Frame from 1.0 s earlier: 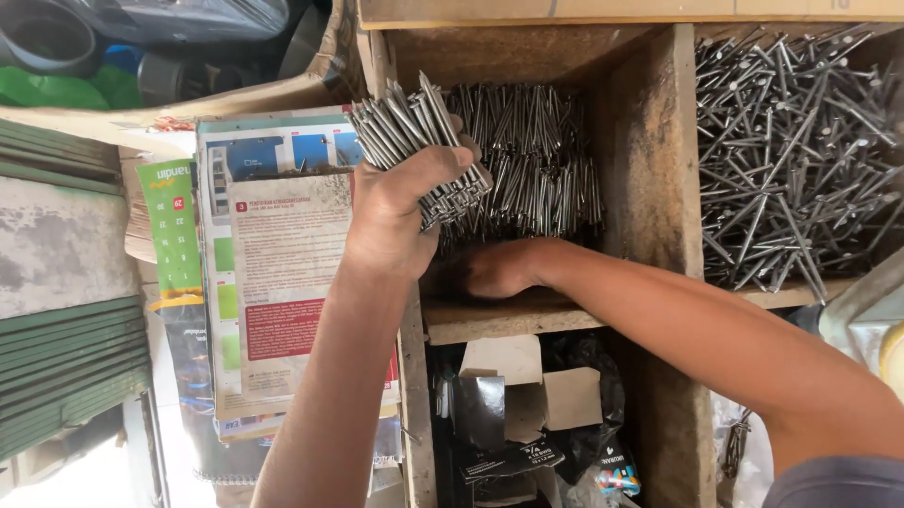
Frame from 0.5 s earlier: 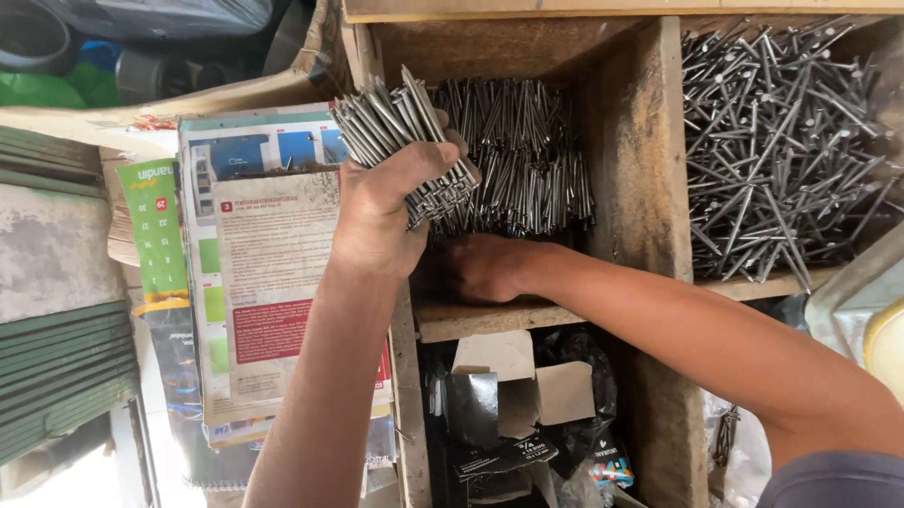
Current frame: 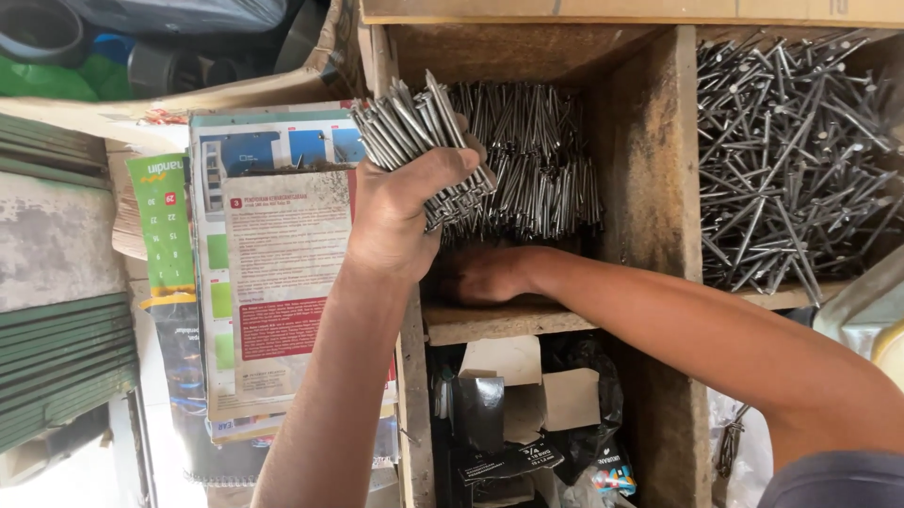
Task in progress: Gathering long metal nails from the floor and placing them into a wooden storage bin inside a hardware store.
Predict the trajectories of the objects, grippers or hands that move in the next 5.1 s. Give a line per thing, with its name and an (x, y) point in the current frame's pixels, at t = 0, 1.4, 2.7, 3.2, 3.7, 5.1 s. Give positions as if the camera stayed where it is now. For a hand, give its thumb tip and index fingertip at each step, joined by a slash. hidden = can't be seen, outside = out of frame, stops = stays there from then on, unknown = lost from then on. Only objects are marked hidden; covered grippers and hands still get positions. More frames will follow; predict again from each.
bundle of long metal nails: (424, 150) (557, 193) (558, 198) (558, 199) (551, 248) (553, 260)
left hand: (478, 173)/(460, 131) (549, 245)/(536, 226) (540, 249)/(529, 228) (538, 240)/(531, 228) (517, 263)/(522, 273) (523, 283)/(533, 285)
right hand: (459, 295)/(469, 297) (653, 157)/(628, 125) (620, 269)/(587, 266) (554, 294)/(572, 292) (534, 295)/(581, 308) (682, 220)/(662, 207)

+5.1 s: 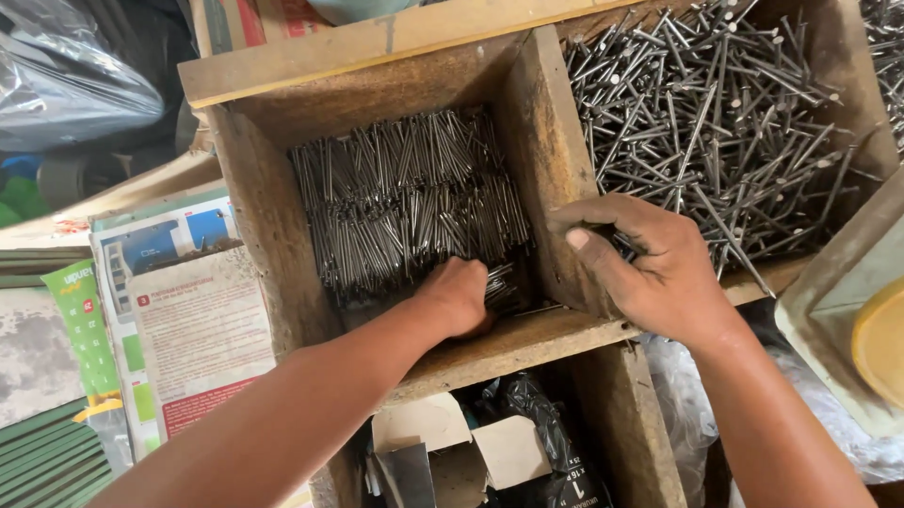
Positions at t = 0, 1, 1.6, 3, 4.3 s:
bundle of long metal nails: (492, 286) (480, 290) (477, 288) (473, 292) hidden
left hand: (466, 316)/(478, 316) (460, 283)/(473, 288) (440, 283)/(433, 286) (455, 218)/(467, 218) outside
right hand: (573, 236)/(555, 222) (564, 248)/(552, 230) (565, 244)/(550, 224) (524, 231)/(524, 240) (385, 474)/(392, 373)

